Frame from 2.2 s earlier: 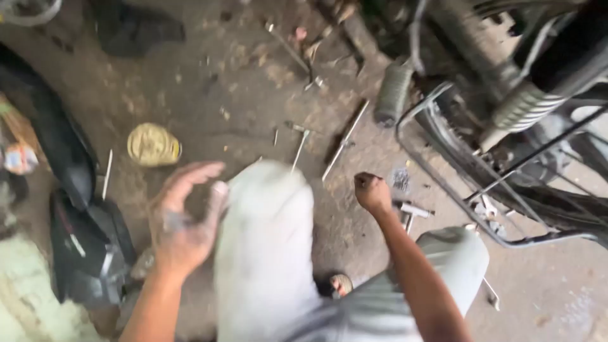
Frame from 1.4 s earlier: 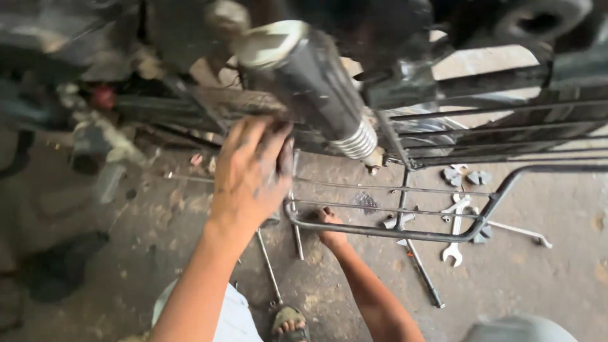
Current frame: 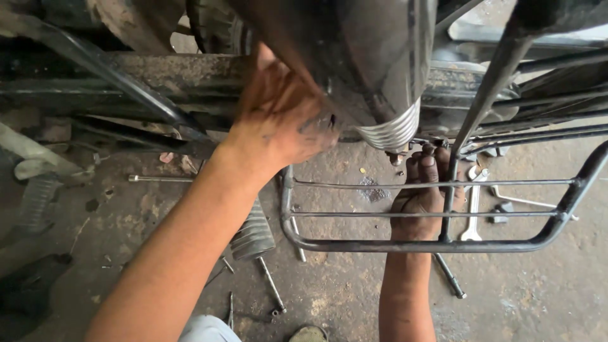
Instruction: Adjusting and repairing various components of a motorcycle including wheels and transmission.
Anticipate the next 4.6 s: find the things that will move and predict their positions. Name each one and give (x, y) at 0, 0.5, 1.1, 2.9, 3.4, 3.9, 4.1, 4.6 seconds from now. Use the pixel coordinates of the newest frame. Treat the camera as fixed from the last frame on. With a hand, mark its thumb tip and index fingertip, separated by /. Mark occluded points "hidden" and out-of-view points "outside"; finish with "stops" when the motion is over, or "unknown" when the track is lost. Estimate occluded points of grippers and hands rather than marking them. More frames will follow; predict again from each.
right hand: (429, 161)/(441, 153) (428, 153)/(443, 147) (433, 150)/(439, 145) (448, 188)/(457, 182) (356, 264)/(362, 269) (324, 287)/(332, 285) (321, 285)/(324, 276) (413, 270)/(418, 263)

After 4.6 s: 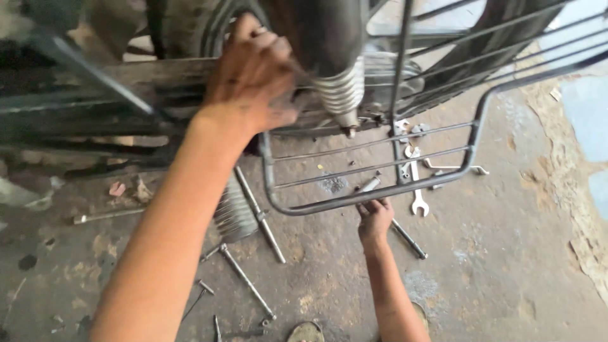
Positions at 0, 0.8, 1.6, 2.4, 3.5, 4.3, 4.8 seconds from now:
large T-handle socket wrench: (397, 227) (397, 227) (397, 227) (397, 227) (397, 227) (397, 227) (393, 215)
left hand: (290, 111)/(281, 81) (324, 74)/(298, 75) (321, 89)/(299, 58) (305, 97)/(297, 59) (304, 93)/(301, 57) (252, 79)/(240, 68) (219, 119)/(210, 107)
right hand: (370, 199)/(373, 193) (371, 149)/(369, 146) (420, 156)/(413, 154) (386, 117)/(395, 115) (371, 116)/(387, 109) (388, 154)/(388, 150) (375, 210)/(373, 199)

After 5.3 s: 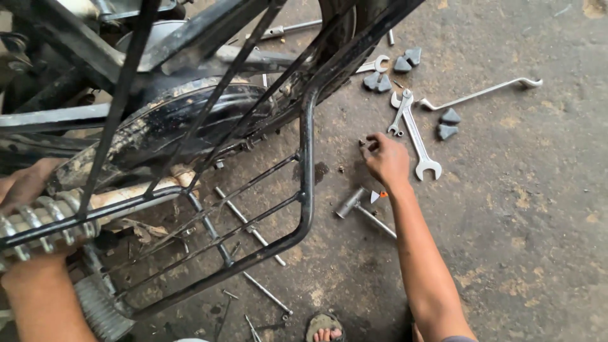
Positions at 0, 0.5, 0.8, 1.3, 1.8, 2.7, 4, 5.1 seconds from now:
small metal bolt: (362, 143) (344, 151) (310, 170) hidden hidden hidden hidden hidden
left hand: (140, 197)/(126, 187) (175, 164)/(158, 148) (146, 175)/(125, 158) (123, 177)/(94, 147) (125, 164)/(93, 139) (132, 179)/(99, 158) (139, 181)/(126, 173) (138, 181)/(119, 166)
right hand: (366, 151)/(369, 141) (348, 152)/(339, 150) (312, 176)/(305, 173) (297, 184)/(292, 185) (272, 173)/(278, 158) (243, 137)/(254, 133) (239, 171)/(249, 167) (241, 163)/(251, 171)

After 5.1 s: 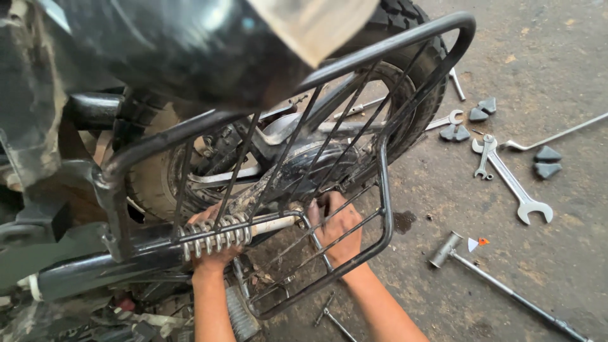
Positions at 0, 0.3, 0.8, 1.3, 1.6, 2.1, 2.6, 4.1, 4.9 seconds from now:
left hand: (242, 220)/(231, 209) (244, 219)/(231, 211) (238, 218)/(228, 216) (233, 216)/(223, 208) (227, 214)/(217, 217) (230, 213)/(214, 198) (228, 212)/(215, 200) (229, 248)/(221, 243) (223, 249)/(219, 246)
right hand: (316, 200)/(324, 206) (314, 202)/(322, 206) (308, 201)/(316, 198) (308, 200)/(315, 204) (305, 203)/(312, 208) (302, 198)/(313, 200) (299, 201)/(308, 196) (364, 300)/(360, 287) (385, 180)/(394, 176)

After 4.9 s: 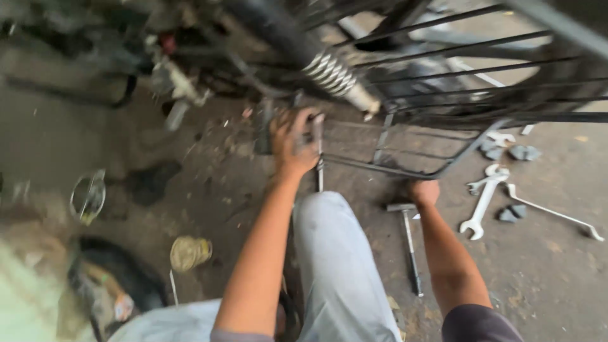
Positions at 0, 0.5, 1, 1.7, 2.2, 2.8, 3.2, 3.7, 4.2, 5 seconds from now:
left hand: (317, 121)/(314, 115) (317, 126)/(311, 109) (250, 167)/(254, 161) (240, 143)/(242, 136) (277, 139)/(292, 149) (304, 170)/(312, 176) (305, 171)/(315, 181) (268, 149)/(276, 152) (233, 137)/(241, 134) (240, 110)/(251, 90)
right hand: (409, 179)/(416, 182) (376, 215)/(365, 213) (293, 179)/(288, 172) (286, 162)/(288, 153) (298, 170)/(294, 165) (299, 192)/(305, 184) (292, 194)/(296, 183) (292, 206)/(293, 202) (239, 143)/(238, 138) (262, 127)/(267, 125)

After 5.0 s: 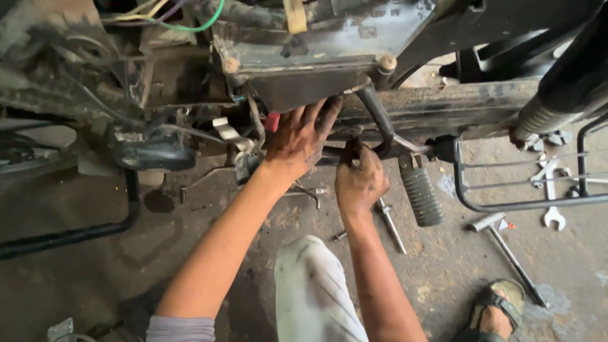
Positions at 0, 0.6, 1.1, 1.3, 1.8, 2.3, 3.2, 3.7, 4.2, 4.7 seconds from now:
left hand: (320, 130)/(337, 101) (317, 134)/(340, 105) (332, 134)/(343, 101) (338, 132)/(349, 97) (343, 132)/(345, 101) (442, 113)/(451, 83) (431, 108)/(430, 77) (380, 151)/(392, 112) (356, 138)/(372, 107) (349, 139)/(362, 107)
right hand: (351, 144)/(358, 140) (353, 140)/(358, 140) (370, 190)/(373, 183) (390, 225)/(391, 222) (563, 189)/(554, 183) outside (581, 82)/(571, 82) unknown

